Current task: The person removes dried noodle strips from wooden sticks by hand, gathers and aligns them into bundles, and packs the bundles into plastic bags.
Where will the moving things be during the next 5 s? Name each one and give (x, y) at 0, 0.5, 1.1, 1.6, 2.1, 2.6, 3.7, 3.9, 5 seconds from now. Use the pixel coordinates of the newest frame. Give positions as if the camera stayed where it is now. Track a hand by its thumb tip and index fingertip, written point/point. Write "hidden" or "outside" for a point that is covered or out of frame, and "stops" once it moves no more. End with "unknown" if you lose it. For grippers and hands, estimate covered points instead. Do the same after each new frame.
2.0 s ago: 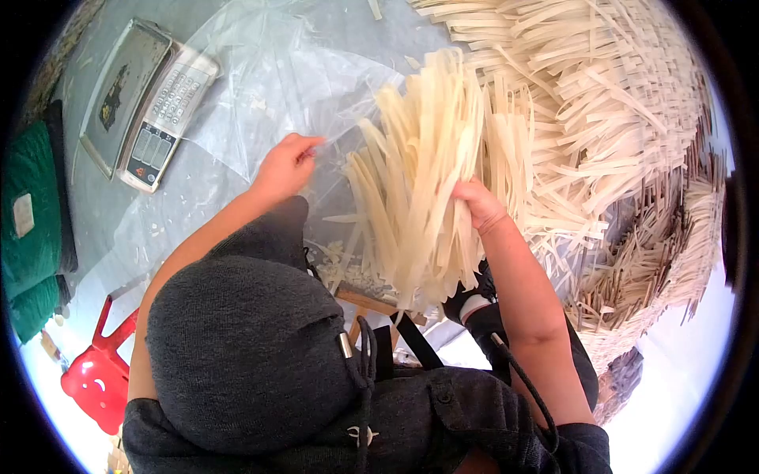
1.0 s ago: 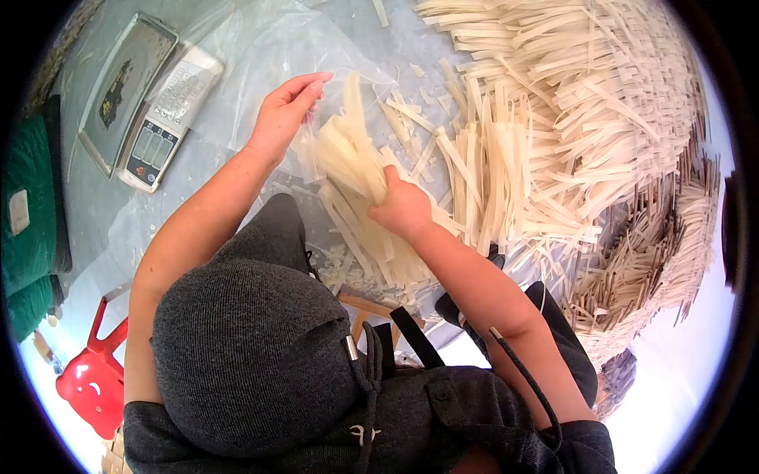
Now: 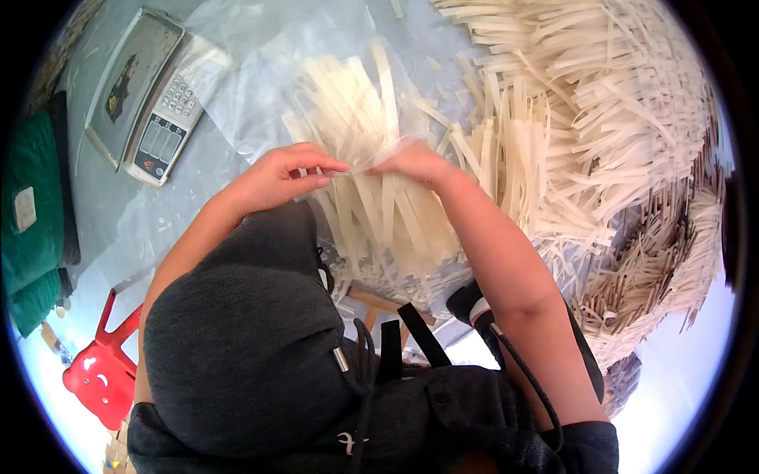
clear plastic bag: (302, 89) (301, 96) (309, 93) (286, 100) (287, 101) (294, 102) (305, 103) (309, 105) (312, 114)
large bundle of dried noodle strips: (368, 160) (353, 160) (329, 189) (338, 198) (336, 201) (344, 207) stops
thin brown stick fragment: hidden hidden hidden hidden hidden (452, 187) (471, 159) (474, 155) hidden
left hand: (329, 181)/(346, 169) (272, 143)/(261, 144) (337, 189)/(339, 179) (340, 170)/(336, 163) (333, 171)/(332, 163) (334, 170)/(334, 164) (343, 171)/(346, 165) (344, 173)/(347, 166) (362, 188)/(367, 169)
right hand: (370, 172)/(366, 146) (352, 176)/(352, 154) (305, 190)/(313, 157) (410, 201)/(419, 192) (403, 212)/(405, 216) (452, 185)/(449, 192) (491, 165)/(492, 166) (519, 211)/(520, 211) (508, 251)/(508, 252)

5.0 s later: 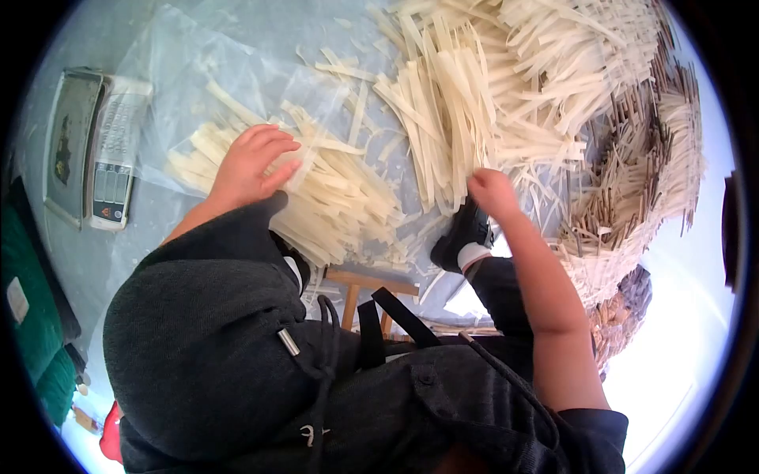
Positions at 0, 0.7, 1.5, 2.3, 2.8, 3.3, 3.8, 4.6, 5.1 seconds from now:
clear plastic bag: (223, 107) (209, 113) (215, 118) (218, 113) (209, 108) (198, 101) (197, 100) (218, 124) (235, 116)
large bundle of dried noodle strips: (287, 193) (274, 190) (261, 179) (261, 179) (261, 179) (261, 179) (248, 167) (267, 155) (277, 134)
small handful of dried noodle strips: (350, 175) (347, 172) (362, 175) (414, 176) (395, 142) (323, 153) (282, 147) hidden hidden
left hand: (292, 161)/(292, 142) (286, 178)/(283, 148) (274, 152)/(273, 147) (268, 138)/(269, 138) (264, 135)/(267, 134) (245, 117)/(246, 113) (279, 151)/(278, 140) (173, 108)/(173, 98) (185, 126)/(186, 128)
right hand: (473, 186)/(474, 187) (350, 185)/(350, 185) (362, 208)/(361, 195) (431, 214)/(423, 205) (393, 177)/(391, 168) (373, 187)/(372, 169) (314, 177)/(324, 148) (394, 150)/(396, 155) (373, 122)/(381, 121)

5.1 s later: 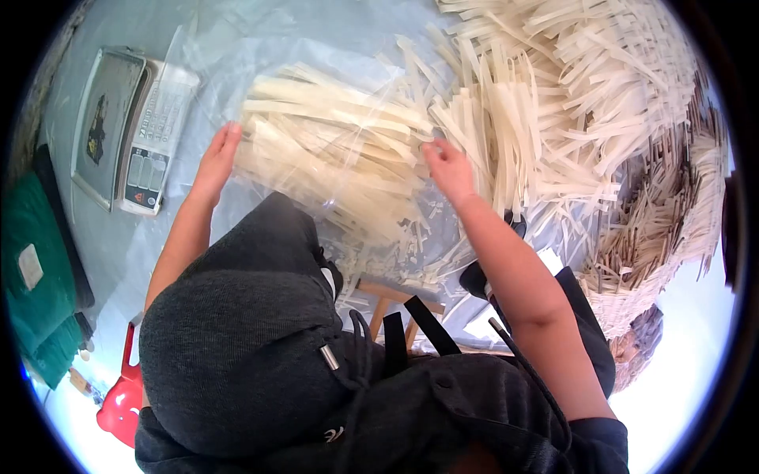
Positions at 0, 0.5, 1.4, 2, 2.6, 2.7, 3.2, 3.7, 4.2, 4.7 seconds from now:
clear plastic bag: (291, 124) (297, 116) (277, 114) (297, 118) (300, 113) (300, 112) (300, 112) (300, 112) (281, 113) (277, 112)
large bundle of dried noodle strips: (332, 148) (333, 145) (328, 150) (336, 146) (344, 141) (345, 134) stops
long bundle of dried noodle strips: (512, 133) (512, 133) (512, 133) (512, 133) (512, 133) (512, 133) (515, 131) (536, 130) (516, 144) (470, 130)
left hand: (236, 127)/(234, 126) (342, 172)/(350, 141) (329, 153)/(334, 131) (237, 113)/(230, 101) (247, 130)/(237, 120) (237, 129)/(226, 116) (262, 124)/(261, 101) (329, 160)/(334, 133) (324, 163)/(324, 153) (324, 162)/(323, 154)
right hand: (427, 147)/(433, 145) (461, 173)/(463, 168) (415, 171)/(413, 165) (430, 162)/(438, 159) (437, 165)/(442, 143) (471, 146)/(493, 120) (496, 144)/(525, 118) (525, 147)/(547, 123) (506, 173)/(523, 137) (469, 151)/(490, 114)

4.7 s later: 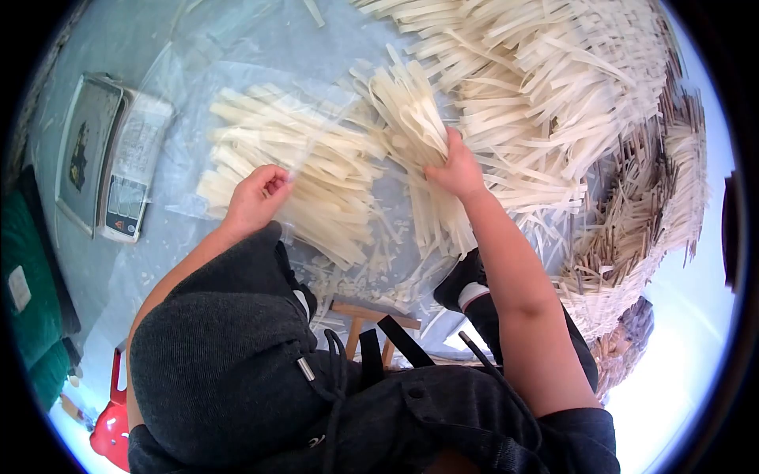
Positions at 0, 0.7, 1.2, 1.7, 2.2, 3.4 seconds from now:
clear plastic bag: (243, 142) (246, 141) (260, 141) stops
long bundle of dried noodle strips: (429, 148) (441, 152) (465, 160) (469, 154) (437, 144) (429, 209)
loose bunch of dried noodle strips: (425, 207) (425, 207) (431, 187) (424, 170) (403, 134) hidden
left hand: (288, 189)/(286, 182) (285, 185)/(285, 169) (439, 217)/(418, 198) (438, 186)/(429, 183) (418, 140)/(391, 146) (410, 268)/(383, 212)
right hand: (429, 169)/(448, 130) (439, 157)/(461, 119) (461, 170)/(475, 139) (465, 158)/(480, 129) (430, 145)/(443, 117) (449, 192)/(413, 164)

